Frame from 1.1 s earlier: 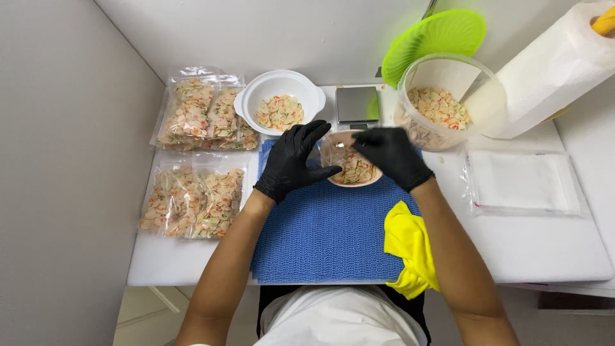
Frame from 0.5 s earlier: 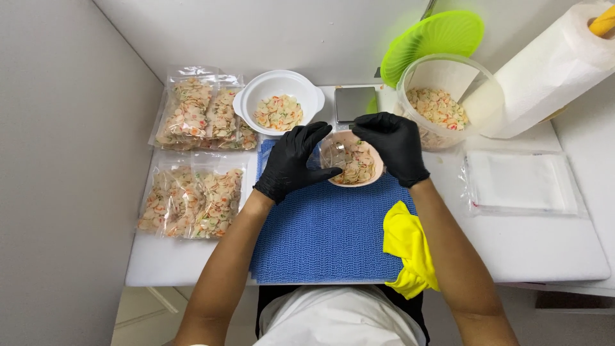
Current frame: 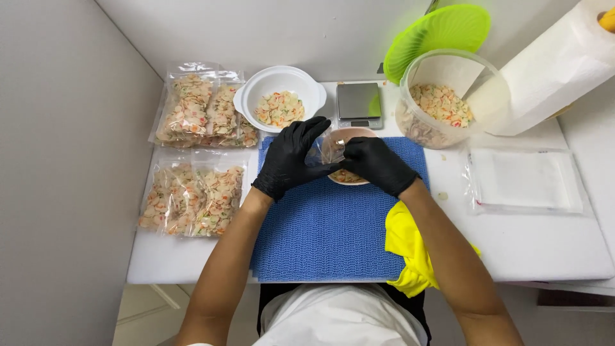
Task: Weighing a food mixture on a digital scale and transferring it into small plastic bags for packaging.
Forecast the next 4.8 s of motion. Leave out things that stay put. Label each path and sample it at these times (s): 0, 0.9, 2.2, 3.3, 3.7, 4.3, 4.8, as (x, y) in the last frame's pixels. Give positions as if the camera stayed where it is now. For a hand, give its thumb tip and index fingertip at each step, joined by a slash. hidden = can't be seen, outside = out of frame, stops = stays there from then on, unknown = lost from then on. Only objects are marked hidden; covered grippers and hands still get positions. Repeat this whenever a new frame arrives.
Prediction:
right hand: (341, 168)/(343, 161) (350, 167)/(346, 156) (350, 140)/(350, 129) (357, 142)/(355, 132) (348, 157)/(342, 151) (351, 153)/(350, 141) (353, 155)/(350, 150)

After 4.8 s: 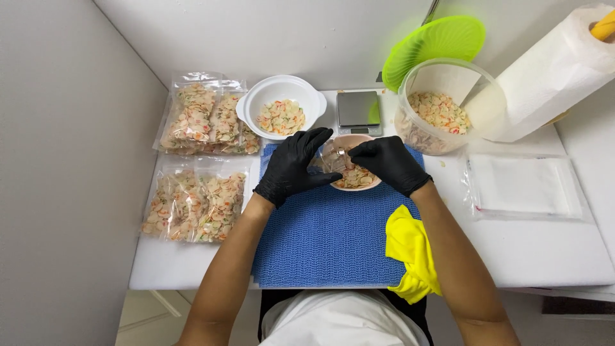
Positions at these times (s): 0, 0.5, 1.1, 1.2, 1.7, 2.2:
right hand: (353, 160)/(349, 155) (350, 151)/(347, 142) (352, 162)/(351, 149) (353, 160)/(352, 147) (353, 164)/(347, 153) (349, 146)/(349, 138)

